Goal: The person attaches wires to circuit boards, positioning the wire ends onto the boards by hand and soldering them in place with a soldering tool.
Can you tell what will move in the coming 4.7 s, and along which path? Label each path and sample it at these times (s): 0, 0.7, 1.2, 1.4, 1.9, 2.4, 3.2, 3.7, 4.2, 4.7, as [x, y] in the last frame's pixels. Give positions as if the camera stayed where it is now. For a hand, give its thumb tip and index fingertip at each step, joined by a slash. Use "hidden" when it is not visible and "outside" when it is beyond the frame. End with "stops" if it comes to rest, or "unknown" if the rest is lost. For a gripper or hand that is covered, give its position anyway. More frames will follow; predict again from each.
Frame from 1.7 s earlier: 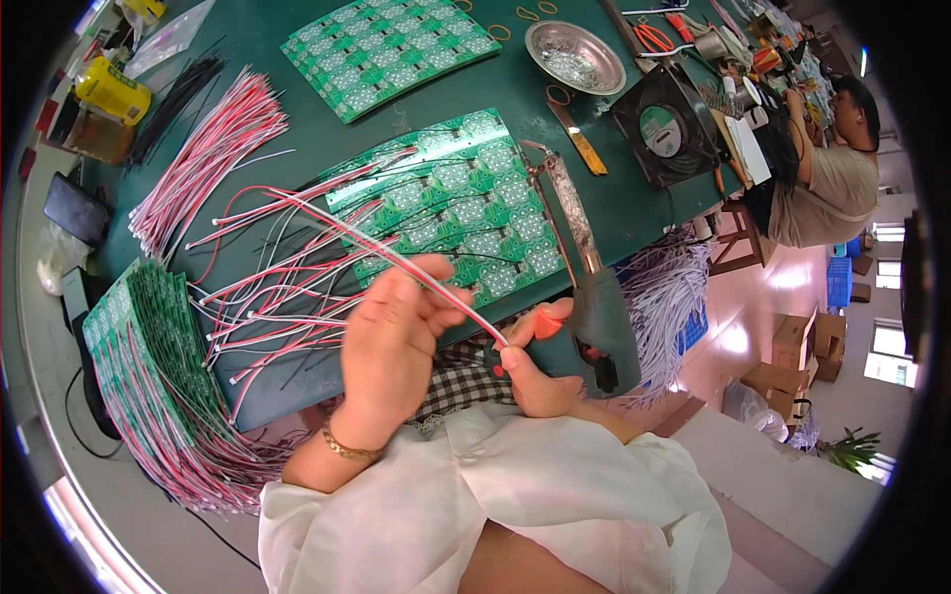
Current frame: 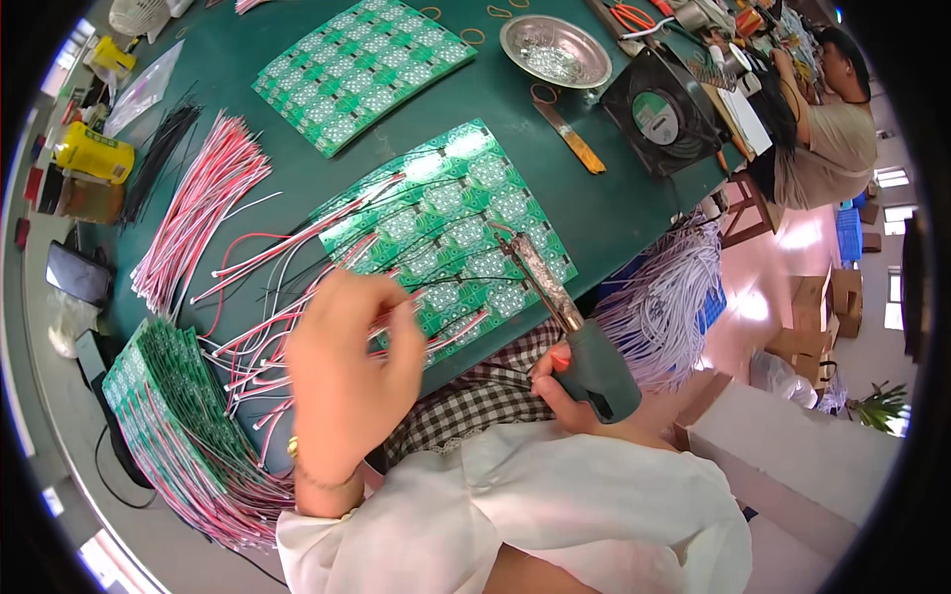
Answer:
dark green soldering gun: [590, 353] [613, 343] [615, 363] [612, 380] [591, 387] [584, 387] [591, 382] [615, 382] [609, 380] [601, 381]
red and white wire lead: [297, 362] [337, 309] [334, 313] [333, 313] [332, 314] [330, 316] [332, 318] [334, 321] stops
left hand: [389, 327]/[385, 321] [446, 292]/[445, 288] [444, 289]/[439, 291] [442, 290]/[437, 292] [441, 293]/[435, 296] [440, 294]/[436, 295] [443, 294]/[438, 293] [448, 292]/[440, 294] stops
right hand: [536, 384]/[547, 366] [555, 376]/[571, 352] [570, 394]/[566, 376] [569, 411]/[568, 404] [567, 418]/[566, 403] [560, 396]/[564, 406] [569, 387]/[571, 402] [571, 416]/[580, 395] [572, 421]/[574, 408] [567, 422]/[569, 405]

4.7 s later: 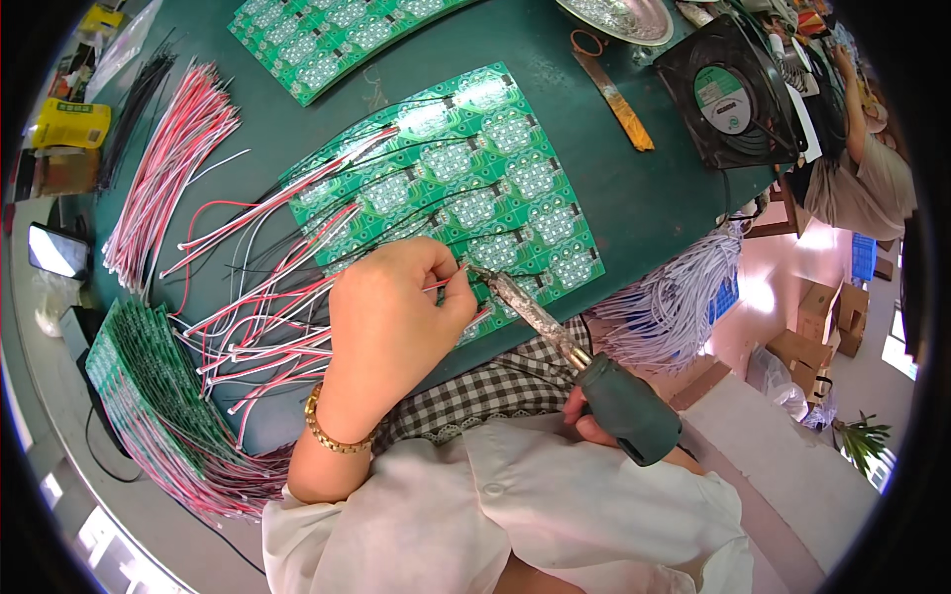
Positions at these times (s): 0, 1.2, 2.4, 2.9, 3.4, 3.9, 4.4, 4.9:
dark green soldering gun: [609, 386] [607, 388] [610, 378] [623, 379] [645, 371] [661, 357] [635, 359] [644, 350]
red and white wire lead: [315, 304] [317, 298] [316, 301] [316, 304] [321, 317] [323, 339] stops
left hand: [454, 278]/[444, 279] [441, 275]/[438, 276] [444, 275]/[441, 275] [446, 277]/[443, 277] [454, 274]/[446, 274] [227, 268]/[224, 250] [148, 241]/[145, 238] [156, 254]/[153, 256]
right hand: [566, 425]/[571, 406] [562, 435]/[574, 393] [567, 425]/[568, 394] [573, 433]/[569, 409] [604, 425]/[595, 372] [624, 412]/[621, 353] [603, 414]/[599, 355] [615, 403]/[607, 354]

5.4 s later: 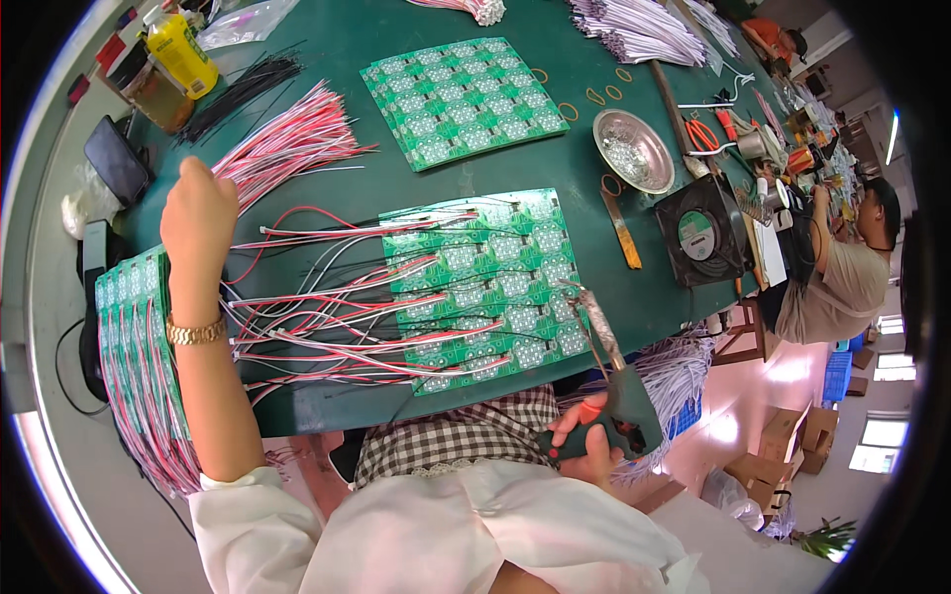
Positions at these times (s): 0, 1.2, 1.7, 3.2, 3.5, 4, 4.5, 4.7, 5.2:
dark green soldering gun: [627, 394] [557, 336] [614, 360] [579, 402] [576, 410] [593, 380] [603, 379] [612, 379] [614, 383]
red and white wire lead: [245, 160] [390, 342] [440, 317] [435, 374] [435, 371] [191, 343] [384, 300] [384, 295] [378, 291]
left hand: [213, 183]/[206, 189] [448, 373]/[456, 349] [509, 397]/[520, 392] [349, 274]/[366, 260] [349, 261]/[363, 262] [390, 341]/[396, 328] [495, 300]/[499, 291] [487, 299]/[489, 292] [481, 295]/[477, 291]
right hand: [598, 427]/[592, 399] [490, 400]/[515, 354] [524, 403]/[563, 363] [506, 423]/[537, 401] [508, 421]/[537, 403] [529, 408]/[548, 382] [542, 414]/[563, 381] [551, 412]/[575, 372] [553, 416]/[557, 388]

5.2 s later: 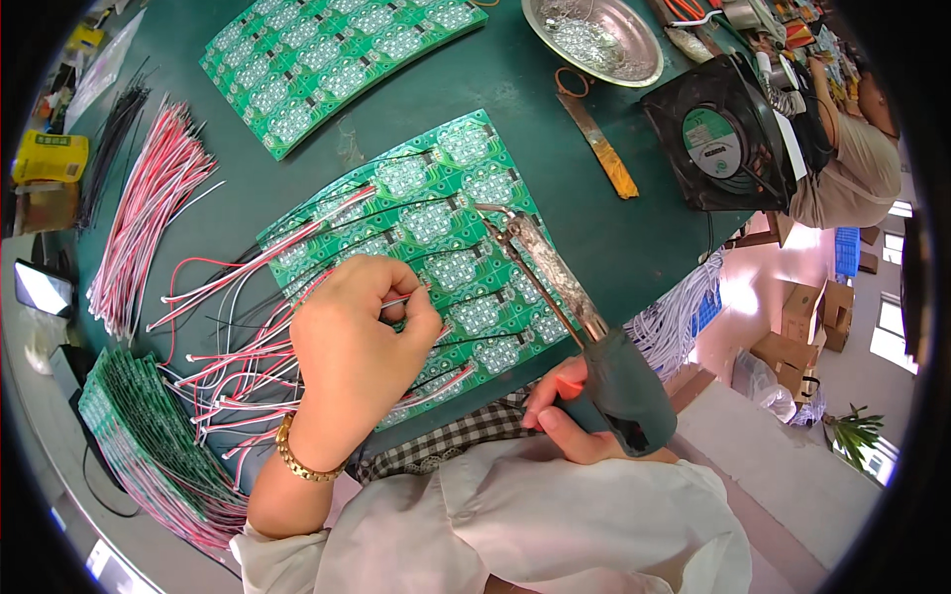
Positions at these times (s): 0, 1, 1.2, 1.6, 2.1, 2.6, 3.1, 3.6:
dark green soldering gun: [617, 367] [581, 404] [584, 405] [588, 408] [594, 407] [580, 403] [598, 408] [582, 405]
right hand: [543, 417]/[541, 387] [550, 427]/[550, 413] [553, 428]/[553, 421] [552, 424]/[552, 419] [544, 435]/[549, 414] [537, 435]/[545, 413] [549, 426]/[553, 417] [550, 422]/[549, 412]

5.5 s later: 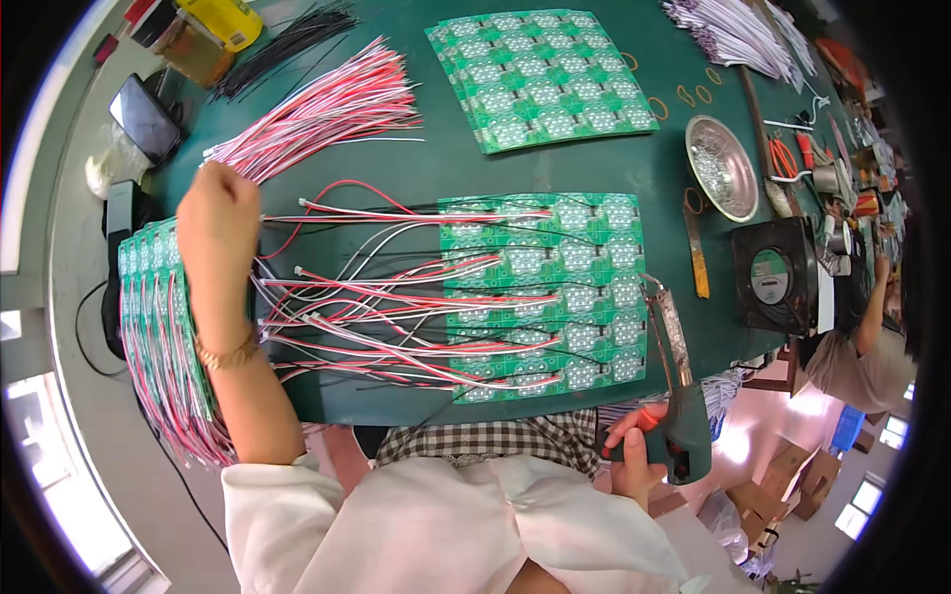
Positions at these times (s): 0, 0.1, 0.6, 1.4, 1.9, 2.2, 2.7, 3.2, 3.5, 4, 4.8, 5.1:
dark green soldering gun: [687, 411] [694, 417] [696, 381] [660, 388] [675, 403] [669, 421] [639, 440] [666, 425] [676, 389] [654, 390] [615, 409] [608, 405]
red and white wire lead: [260, 141] [272, 139] [479, 291] [446, 291] [462, 287] [466, 281] [483, 336] [399, 294] [346, 265] [374, 259] stops
left hand: [238, 176]/[241, 180] [231, 175]/[249, 165] [495, 376]/[513, 338] [533, 388]/[541, 347] [569, 405]/[583, 394] [519, 349]/[533, 336] [417, 266]/[443, 250] [416, 466]/[415, 457] [526, 237]/[518, 232] [537, 255]/[530, 252] stops
right hand: [631, 431]/[651, 403] [638, 435]/[660, 409] [628, 413]/[655, 378] [557, 423]/[612, 384] [575, 418]/[629, 388] [565, 429]/[617, 404] [560, 436]/[602, 425] [600, 432]/[638, 409] [606, 419]/[635, 384] [594, 426]/[618, 383] [590, 412]/[596, 405] [580, 426]/[589, 414]

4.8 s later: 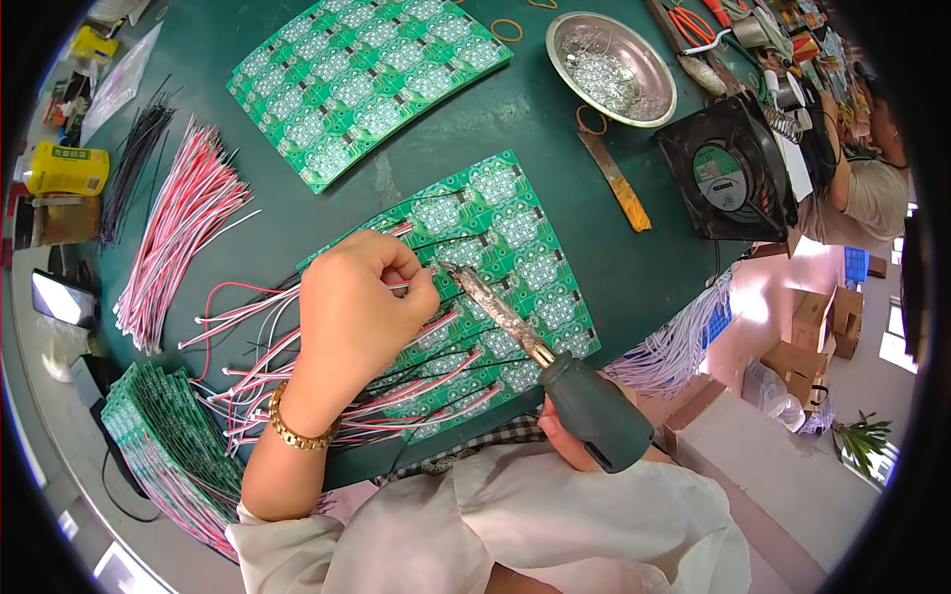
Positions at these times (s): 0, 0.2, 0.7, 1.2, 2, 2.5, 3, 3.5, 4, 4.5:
dark green soldering gun: [575, 389] [568, 386] [579, 387] [574, 385] [566, 386] [582, 387] [605, 369] [603, 362] [598, 362] [608, 376]
left hand: [414, 277]/[402, 278] [414, 277]/[399, 277] [416, 279]/[402, 279] [412, 276]/[403, 277] [411, 278]/[401, 279] [413, 275]/[401, 278] [337, 277]/[329, 265] [163, 305]/[159, 300] [148, 327]/[147, 328] [166, 324]/[165, 323]
right hand: [548, 403]/[553, 392] [545, 416]/[548, 404] [549, 428]/[540, 410] [548, 425]/[540, 411] [550, 423]/[546, 411] [540, 428]/[537, 411] [555, 406]/[556, 376] [561, 402]/[562, 367] [553, 401]/[557, 366] [564, 408]/[568, 372]

